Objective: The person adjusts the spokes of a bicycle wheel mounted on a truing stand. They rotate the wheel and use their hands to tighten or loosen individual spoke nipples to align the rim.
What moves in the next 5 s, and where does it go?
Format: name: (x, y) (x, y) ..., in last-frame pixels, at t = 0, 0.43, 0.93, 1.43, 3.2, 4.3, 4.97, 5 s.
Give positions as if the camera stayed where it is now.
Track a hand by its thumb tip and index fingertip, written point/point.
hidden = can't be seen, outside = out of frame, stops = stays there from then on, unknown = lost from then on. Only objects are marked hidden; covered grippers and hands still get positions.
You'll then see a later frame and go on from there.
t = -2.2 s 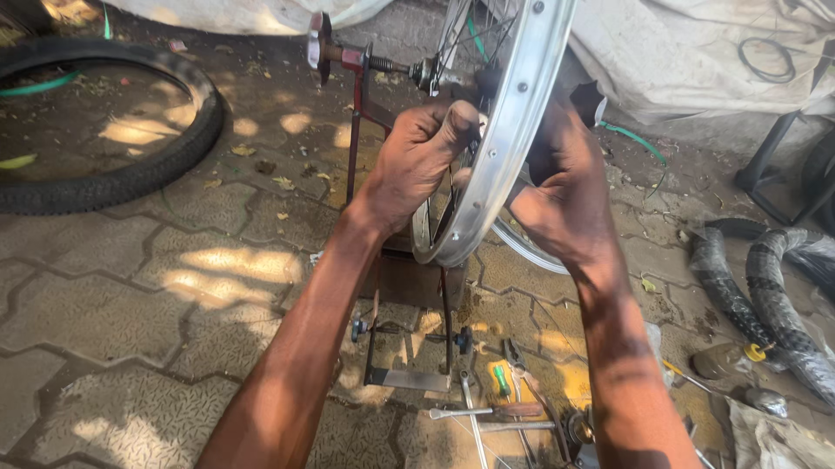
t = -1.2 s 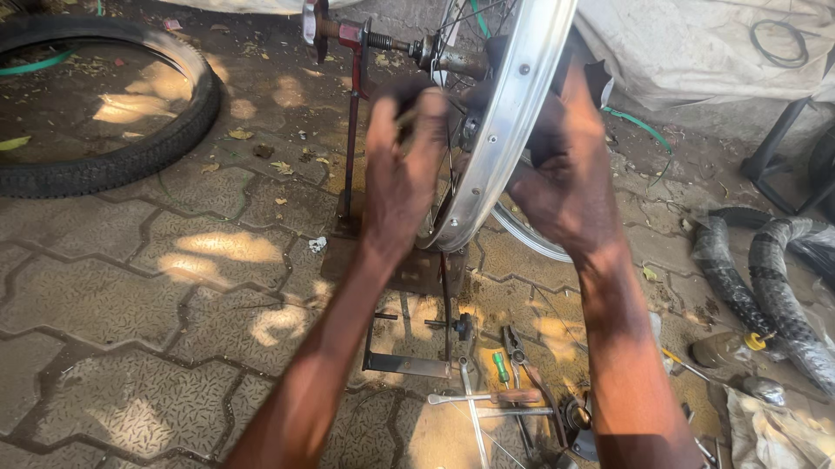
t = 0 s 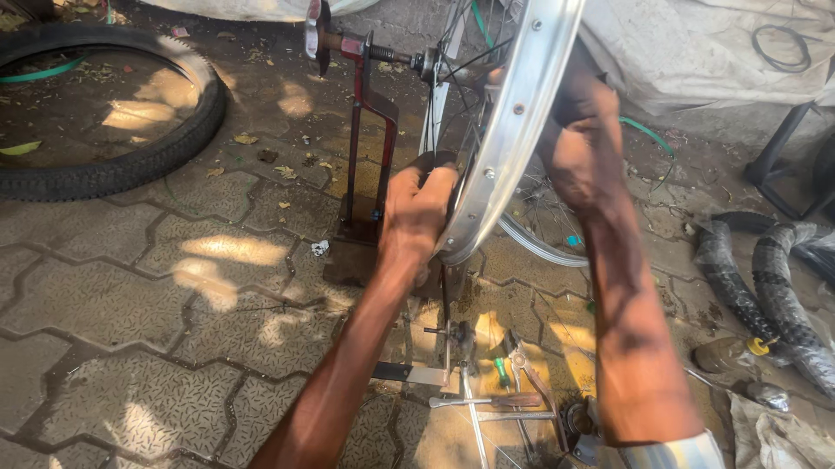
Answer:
silver spoked bicycle wheel: (510, 130) (516, 120) (525, 115) (526, 114) (517, 133) (534, 91) (523, 98) (522, 97)
left hand: (445, 180)/(448, 171) (443, 166)/(449, 153) (445, 169)/(443, 165) (448, 165)/(452, 170) (436, 152)/(452, 159) (524, 107)/(506, 52) (535, 53)/(511, 42) (537, 50)/(512, 37)
right hand: (516, 89)/(506, 79) (513, 94)/(516, 36) (514, 147)/(507, 85) (472, 114)/(507, 58) (539, 77)/(527, 43) (524, 75)/(565, 41) (537, 45)/(530, 36) (537, 49)/(537, 29)

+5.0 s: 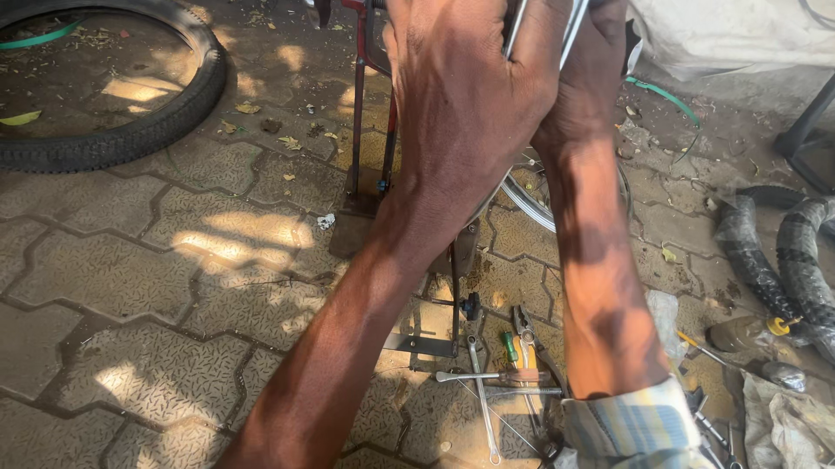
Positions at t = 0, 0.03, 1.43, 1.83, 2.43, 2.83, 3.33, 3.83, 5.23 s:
silver spoked bicycle wheel: (541, 59) (540, 57) (551, 55) (531, 79) (504, 113) (540, 33) (535, 47) (537, 39) (535, 72)
left hand: (558, 3)/outside outside outside/(530, 20) unknown
right hand: outside (559, 0)/outside (556, 17)/outside unknown

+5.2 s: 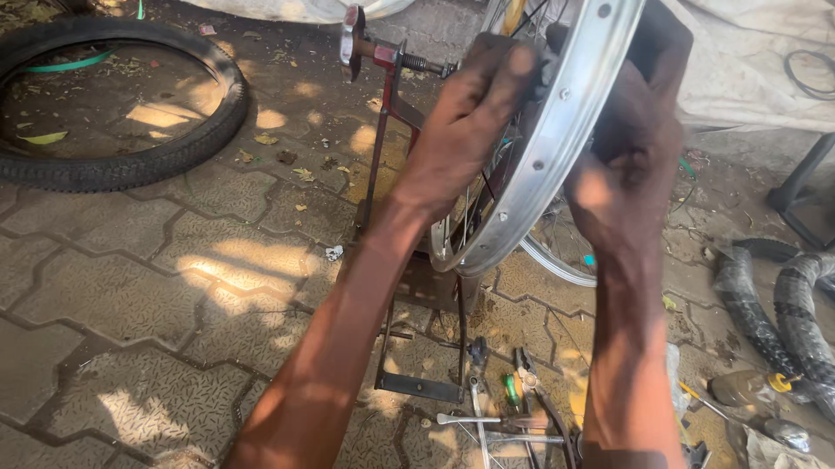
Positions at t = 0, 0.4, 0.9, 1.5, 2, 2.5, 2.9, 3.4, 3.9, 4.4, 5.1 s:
silver spoked bicycle wheel: (552, 133) (538, 146) (542, 129) (540, 129) (540, 132) (542, 128) (536, 134) (541, 137) (533, 140) (544, 145) (532, 141)
round metal spoke wrench: (548, 72) (529, 94) (545, 123) (565, 156) (569, 156) (565, 153) (565, 155) (572, 149) (506, 95) (516, 72) (551, 146)
left hand: (516, 74)/(556, 68) (505, 90)/(539, 100) (516, 103)/(542, 102) (514, 93)/(533, 114) (511, 105)/(535, 131) (516, 97)/(541, 125) (511, 96)/(532, 131) (514, 71)/(551, 74) (476, 193)/(480, 196) (481, 202)/(491, 182) (489, 192)/(477, 169)
right hand: (535, 114)/(568, 59) (537, 118)/(545, 66) (516, 151)/(521, 93) (495, 156)/(539, 63) (497, 156)/(522, 95) (506, 150)/(519, 105) (514, 157)/(522, 94) (533, 139)/(541, 86) (486, 123)/(501, 67) (502, 93)/(530, 56) (549, 127)/(590, 112)

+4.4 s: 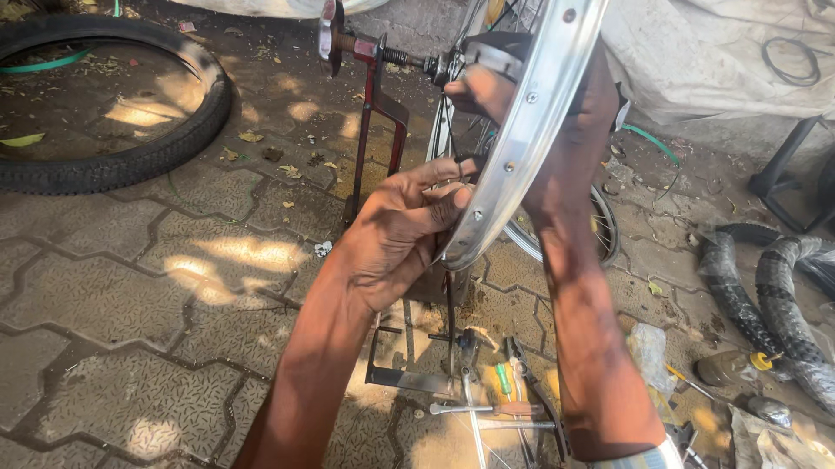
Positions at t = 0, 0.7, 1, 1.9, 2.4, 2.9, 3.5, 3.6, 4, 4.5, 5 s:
round metal spoke wrench: (493, 60) (532, 134) (545, 157) hidden hidden (481, 150) hidden hidden hidden (471, 163) (472, 164)
left hand: (465, 191)/(475, 172) (473, 182)/(461, 160) (468, 174)/(472, 165) (469, 177)/(462, 164) (457, 154)/(482, 152) (458, 165)/(459, 153) (457, 166)/(466, 167) (455, 165)/(467, 165) (458, 161)/(468, 164) (454, 151)/(469, 163) (453, 150)/(464, 158)
right hand: (480, 81)/(507, 44) (529, 115)/(567, 99) (530, 174)/(563, 136) (494, 153)/(499, 128) (523, 139)/(520, 98) (458, 167)/(466, 133) (505, 188)/(509, 128) (493, 194)/(487, 146) (529, 167)/(499, 134) (499, 178)/(492, 141) (505, 193)/(506, 144)

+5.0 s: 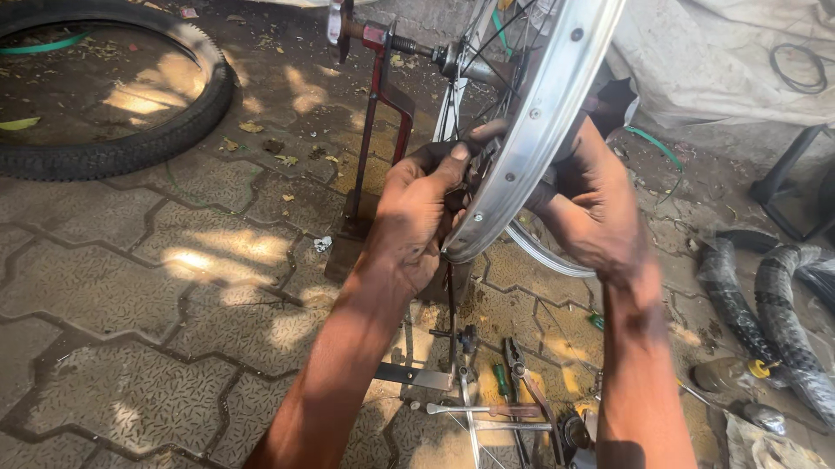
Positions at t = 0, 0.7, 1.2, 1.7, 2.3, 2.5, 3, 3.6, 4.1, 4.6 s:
round metal spoke wrench: (480, 163) hidden hidden hidden (496, 119) (503, 116) (519, 112) (502, 136) stops
left hand: (459, 148)/(470, 156) (477, 182)/(483, 166) (472, 206)/(480, 188) (468, 199)/(486, 180) (475, 187)/(480, 173) (476, 184)/(481, 174) (474, 207)/(483, 176) (480, 206)/(495, 185) (470, 211)/(485, 187) (477, 197)/(477, 178)
right hand: (513, 193)/(516, 144) (539, 115)/(565, 94) (543, 116)/(571, 88) (526, 126)/(553, 94) (518, 115)/(499, 106) (517, 139)/(537, 78) (525, 178)/(518, 83) (500, 141)/(518, 89) (536, 158)/(549, 94) (492, 166)/(487, 98)

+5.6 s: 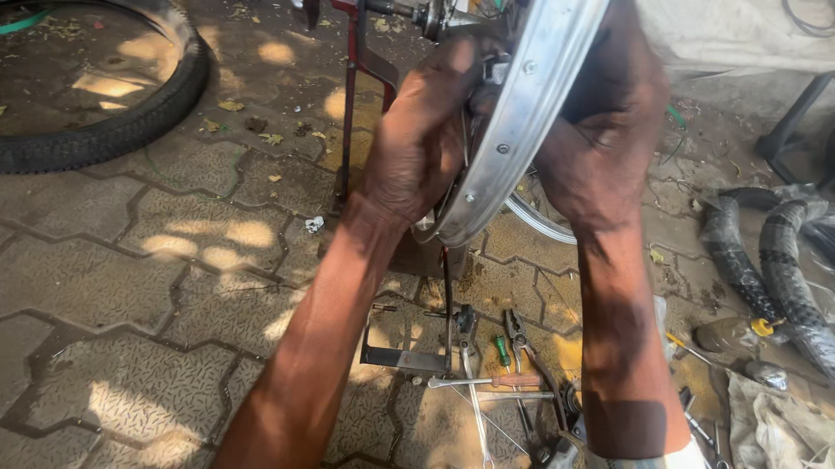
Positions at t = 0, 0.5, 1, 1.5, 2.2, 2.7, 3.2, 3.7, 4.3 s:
silver spoked bicycle wheel: (515, 117) (507, 117) (508, 109) (503, 110) (521, 79) stops
round metal spoke wrench: (496, 70) (490, 59) (486, 77) (481, 96) (476, 105) (480, 95) (479, 90) (483, 94) hidden
left hand: (454, 47)/(502, 76) (470, 55)/(505, 69) (469, 55)/(514, 79) (448, 57)/(489, 81) (448, 77)/(481, 87) (451, 72)/(503, 87) (450, 77)/(494, 98) (452, 71)/(505, 62) (470, 69)/(507, 97)
right hand: (489, 86)/(515, 35) (518, 115)/(525, 59) (493, 111)/(506, 30) (474, 126)/(490, 44) (487, 122)/(494, 60) (487, 126)/(485, 73) (501, 137)/(488, 84) (489, 106)/(508, 37) (491, 129)/(497, 56)

